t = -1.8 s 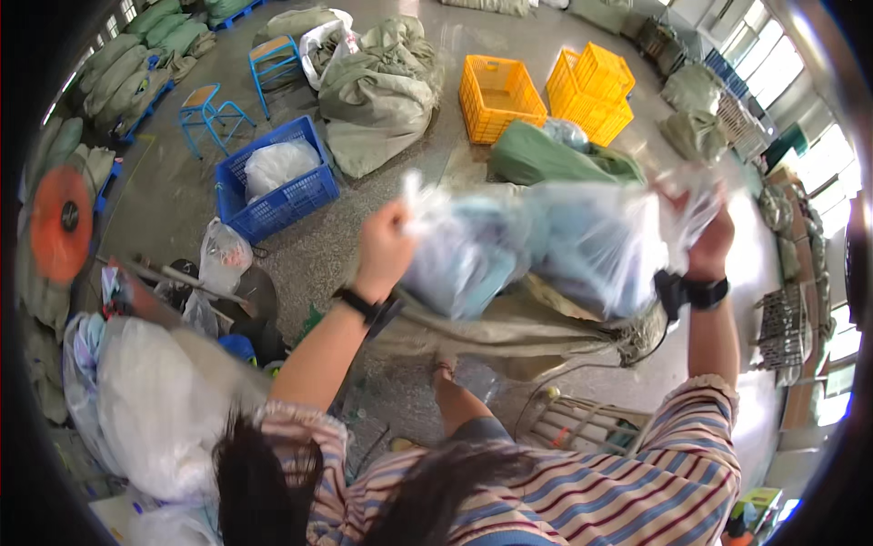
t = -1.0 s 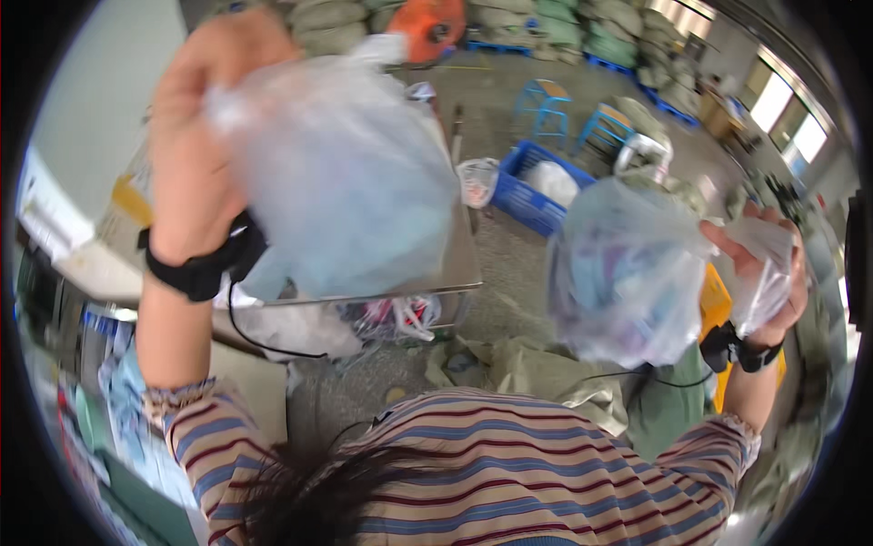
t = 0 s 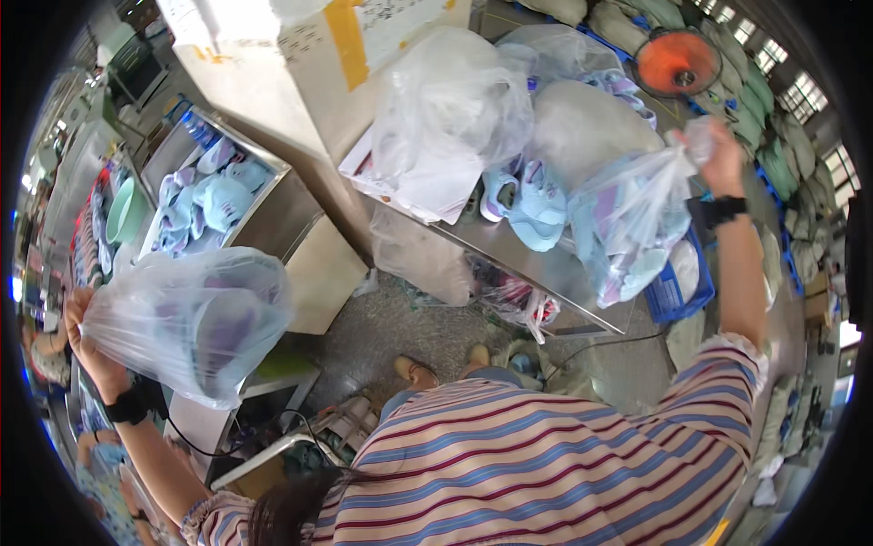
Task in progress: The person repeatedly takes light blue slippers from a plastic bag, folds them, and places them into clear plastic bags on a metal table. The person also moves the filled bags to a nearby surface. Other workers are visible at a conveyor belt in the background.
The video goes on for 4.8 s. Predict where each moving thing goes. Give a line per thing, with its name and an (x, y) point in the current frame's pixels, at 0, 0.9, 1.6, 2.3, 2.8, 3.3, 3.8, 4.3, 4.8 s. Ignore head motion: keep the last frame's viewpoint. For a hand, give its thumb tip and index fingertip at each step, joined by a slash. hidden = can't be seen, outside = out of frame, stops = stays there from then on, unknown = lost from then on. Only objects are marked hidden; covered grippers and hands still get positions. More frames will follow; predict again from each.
clear plastic bag of slippers: (198, 321) (117, 316) (188, 347) (188, 359) stops
light blue slipper: hidden (348, 360) (348, 360) (348, 360) (343, 361) (273, 327) (176, 351) (116, 347) (110, 306)
light blue slipper: (539, 205) (519, 203) (587, 174) (446, 329) (403, 327) (318, 248) (160, 267) (129, 314) (119, 261)
left hand: (89, 318)/(84, 323) (35, 293)/(34, 285) (180, 335)/(173, 318) (397, 367)/(393, 365) (367, 368)/(366, 374) (306, 302)/(301, 292) (189, 355)/(199, 331) (138, 335)/(141, 317) (123, 315)/(132, 303)
right hand: (711, 127)/(706, 122) (533, 237)/(550, 195) (597, 190)/(626, 182) (466, 323)/(457, 299) (424, 321)/(426, 298) (353, 258)/(349, 210) (180, 251)/(172, 237) (139, 291)/(128, 281) (135, 251)/(130, 245)

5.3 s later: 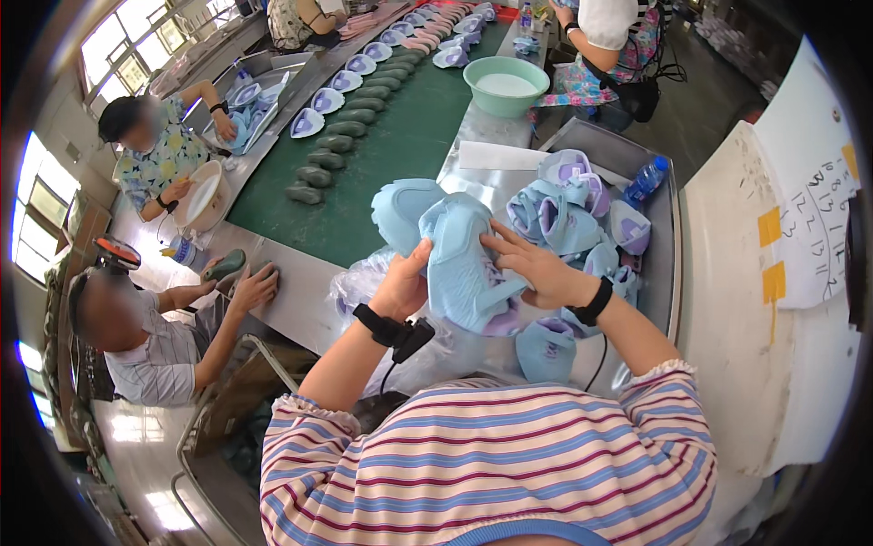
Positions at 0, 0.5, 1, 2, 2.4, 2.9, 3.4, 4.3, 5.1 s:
clear plastic bag of slippers: (402, 328) (402, 328) (402, 328) (402, 328) (402, 328) (402, 328) (400, 321) (432, 284) (481, 255)
light blue slipper: (402, 212) (319, 212) (306, 208) (283, 209) (294, 203) (206, 201) (236, 217) stops
light blue slipper: (467, 262) (354, 209) (317, 205) (284, 192) (256, 173) (219, 188) (257, 186) stops
light blue slipper: (546, 348) (532, 178) (514, 219) (526, 330) stops
left hand: (425, 240)/(447, 232) (367, 241)/(367, 223) (346, 228)/(348, 212) (311, 221)/(287, 200) (310, 241)/(284, 208) (260, 203)/(241, 196) (392, 340)/(373, 299) (385, 296)/(381, 296) (423, 238)/(415, 229)
right hand: (514, 293)/(501, 266) (548, 204)/(524, 190) (536, 228)/(521, 207) (474, 312)/(464, 294) (558, 316)/(558, 306) (513, 282)/(505, 263) (426, 323)/(403, 295) (466, 291)/(460, 287) (547, 183)/(554, 194)

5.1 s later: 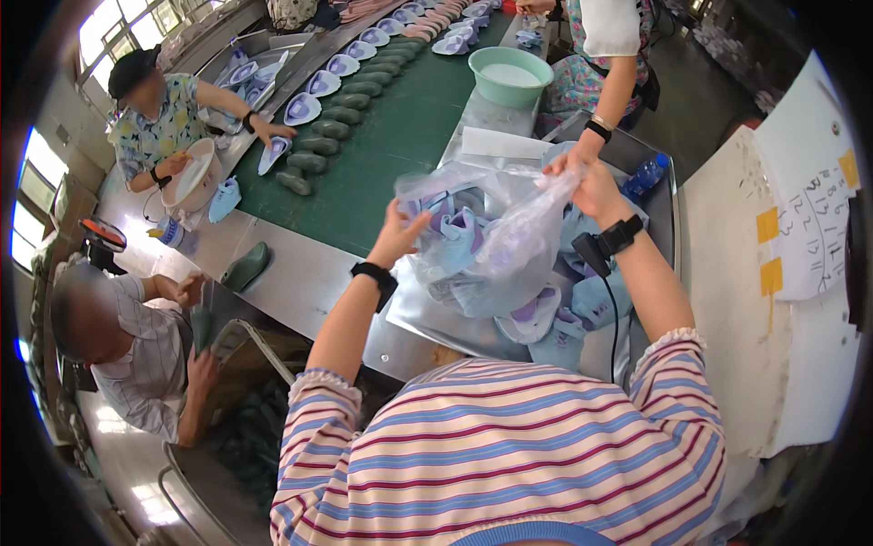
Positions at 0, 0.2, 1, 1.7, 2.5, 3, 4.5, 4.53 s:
clear plastic bag of slippers: (488, 239) (485, 236) (482, 255) (475, 298) (490, 302) (471, 303) (469, 294) (466, 298)
light blue slipper: hidden hidden hidden (510, 246) (510, 246) (510, 219) (240, 126) (255, 135)
left hand: (428, 220)/(418, 211) (413, 210)/(413, 219) (352, 293)/(343, 289) (418, 374)/(427, 358) (380, 380)/(382, 369) (429, 282)/(457, 274) (295, 149)/(292, 150) (322, 157)/(327, 150)
right hand: (560, 168)/(567, 179) (568, 153)/(573, 169) (627, 157)/(631, 171) (545, 314)/(537, 310) (612, 334)/(613, 334) (525, 226)/(521, 223) (480, 255)/(479, 256) (484, 256)/(482, 258)

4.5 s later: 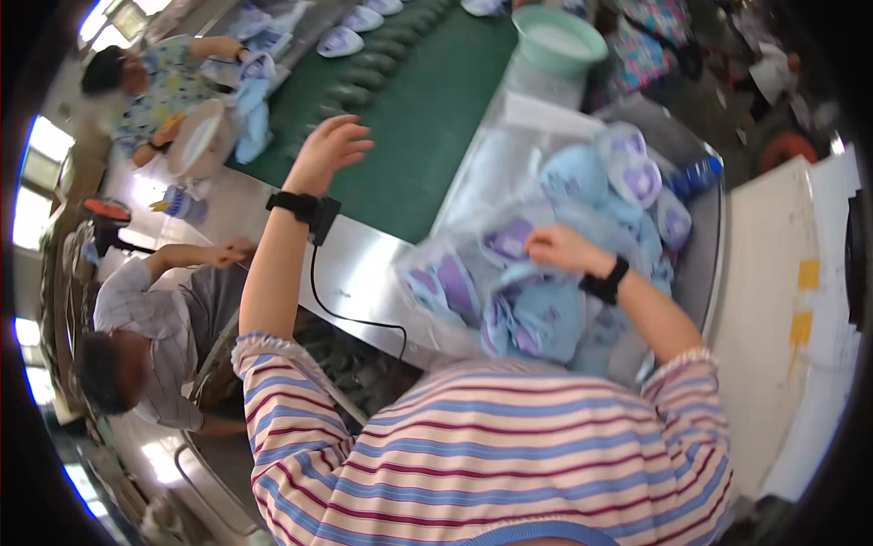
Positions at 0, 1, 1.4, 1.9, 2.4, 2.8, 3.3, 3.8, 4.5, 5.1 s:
light blue slipper: (509, 242) (579, 243) (621, 253) (680, 198) (673, 258) (601, 346) (645, 270) (587, 236) hidden hidden
light blue slipper: hidden (549, 319) (537, 271) (515, 266) (535, 338) (544, 298) (458, 229) (421, 231) (281, 113) (281, 113)
light blue slipper: hidden hidden hidden hidden hidden hidden (406, 328) (406, 328) (386, 299) (342, 256)
left hand: (351, 129)/(356, 117) (523, 326)/(534, 280) (494, 271)/(524, 258) (484, 255)/(498, 249) (523, 316)/(517, 282) (524, 298)/(526, 283) (434, 243)/(425, 202) (389, 226)/(387, 213) (400, 341)/(407, 293) (376, 270)/(367, 233)
right hand: (532, 253)/(529, 252) (596, 244)/(587, 233) (648, 254)/(637, 236) (709, 207)/(715, 194) (667, 261)/(638, 255) (609, 331)/(588, 311) (600, 258)/(595, 239) (478, 212)/(487, 182) (497, 271)/(489, 254) (468, 277)/(471, 231)

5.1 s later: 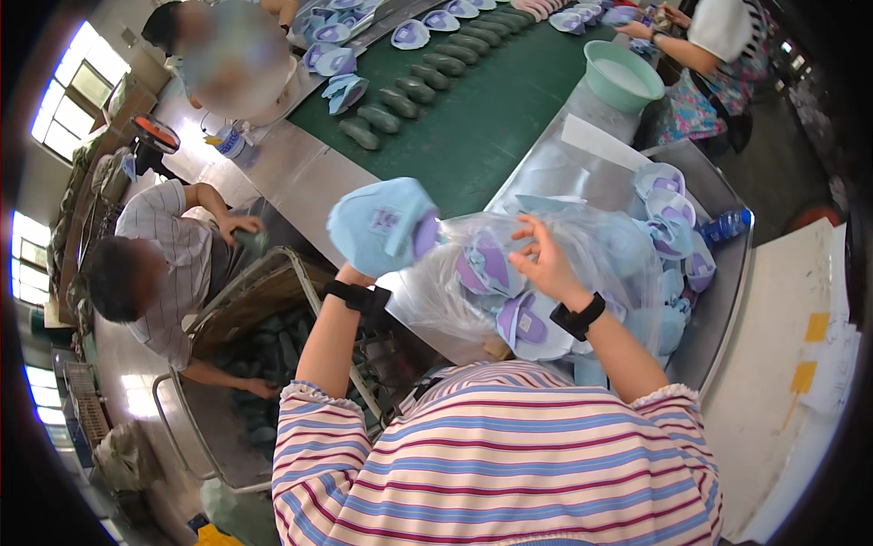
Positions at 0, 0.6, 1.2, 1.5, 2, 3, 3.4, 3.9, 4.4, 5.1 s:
light blue slipper: (385, 225) (671, 231) (685, 247) hidden hidden hidden hidden hidden hidden hidden
light blue slipper: (487, 266) (501, 263) (497, 273) (491, 287) (478, 170) (545, 208) (535, 210) (523, 160) (561, 123) (719, 256)
light blue slipper: hidden hidden hidden hidden (500, 271) (536, 284) (573, 292) (618, 252) (691, 260) (677, 198)
left hand: (420, 239)/(419, 202) (478, 288)/(493, 263) (472, 296)/(497, 283) (463, 305)/(495, 277) (428, 196)/(429, 165) (511, 252)/(519, 235) (494, 216)/(506, 212) (479, 162)/(509, 162) (519, 123)/(550, 129) (623, 235)/(628, 231)
right hand: (506, 260)/(516, 219) (687, 246)/(706, 226) (536, 283)/(522, 249) (513, 293)/(508, 292) (544, 287)/(545, 264) (562, 296)/(588, 240) (609, 295)/(597, 253) (635, 255)/(635, 235) (700, 261)/(685, 238) (715, 275)/(713, 264)

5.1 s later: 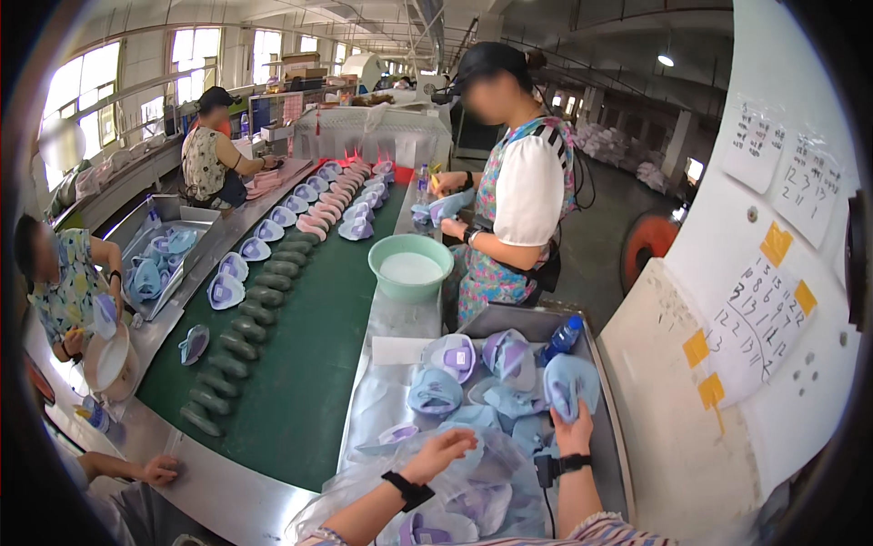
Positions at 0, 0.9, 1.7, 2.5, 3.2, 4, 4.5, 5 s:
clear plastic bag of slippers: (436, 491) (436, 491) (436, 491) (436, 491) (436, 491) (463, 520) (658, 494) outside
light blue slipper: (436, 530) (382, 509) (321, 517) (316, 484) (343, 387) (343, 387) hidden hidden
light blue slipper: hidden hidden (442, 436) (500, 379) (495, 407) hidden hidden hidden
left hand: (466, 445)/(471, 434) (368, 521)/(372, 500) (314, 528)/(314, 513) (299, 508)/(299, 497) (313, 482)/(285, 455) (438, 536)/(411, 492) outside/(629, 513) outside
right hand: (576, 403)/(569, 394) (430, 537)/(412, 527) (466, 457)/(467, 447) (509, 406)/(520, 391) (488, 471)/(489, 458) outside/(404, 540) (604, 535)/(633, 510) outside

